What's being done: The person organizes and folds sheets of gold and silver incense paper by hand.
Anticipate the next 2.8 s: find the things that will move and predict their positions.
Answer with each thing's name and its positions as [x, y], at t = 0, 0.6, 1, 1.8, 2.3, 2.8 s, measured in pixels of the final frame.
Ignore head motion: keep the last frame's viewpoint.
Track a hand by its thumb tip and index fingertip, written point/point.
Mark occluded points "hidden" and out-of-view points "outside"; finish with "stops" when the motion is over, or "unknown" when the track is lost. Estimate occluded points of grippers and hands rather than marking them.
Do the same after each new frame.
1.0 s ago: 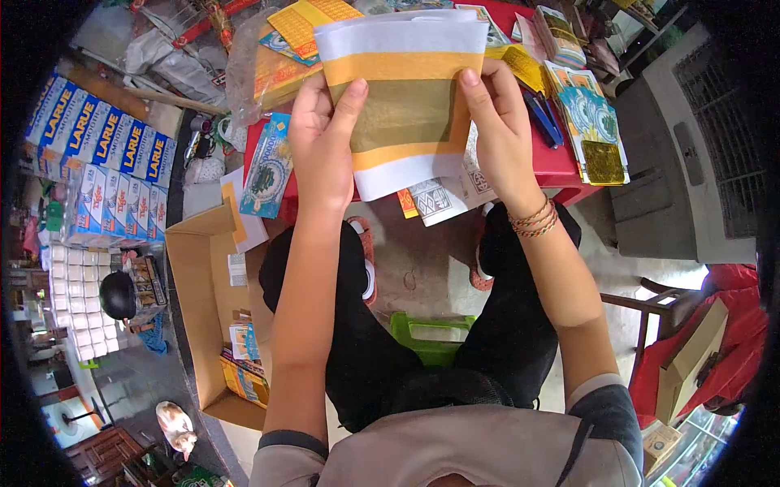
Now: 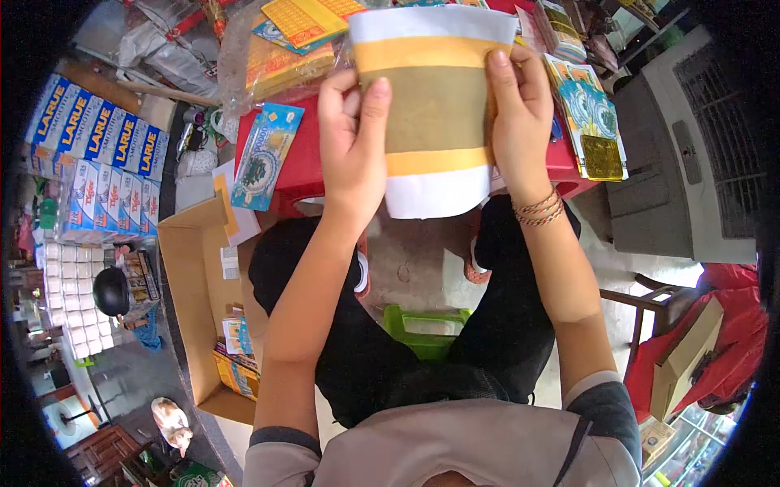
folded gold and silver incense paper: [434, 112] [522, 102] [491, 108] [435, 130] [500, 89] [458, 96]
stack of patterned white and yellow paper sheets: [440, 187] [440, 187] [410, 134] [383, 135] [400, 141] [389, 186]
left hand: [380, 82]/[370, 72] [354, 107]/[343, 107] [379, 91]/[358, 91] [350, 75]/[366, 69] [378, 82]/[354, 59] [437, 102]/[432, 78]
right hand: [500, 56]/[489, 54] [550, 67]/[536, 67] [510, 74]/[493, 78] [477, 72]/[471, 77] [531, 57]/[516, 58] [517, 52]/[506, 52]

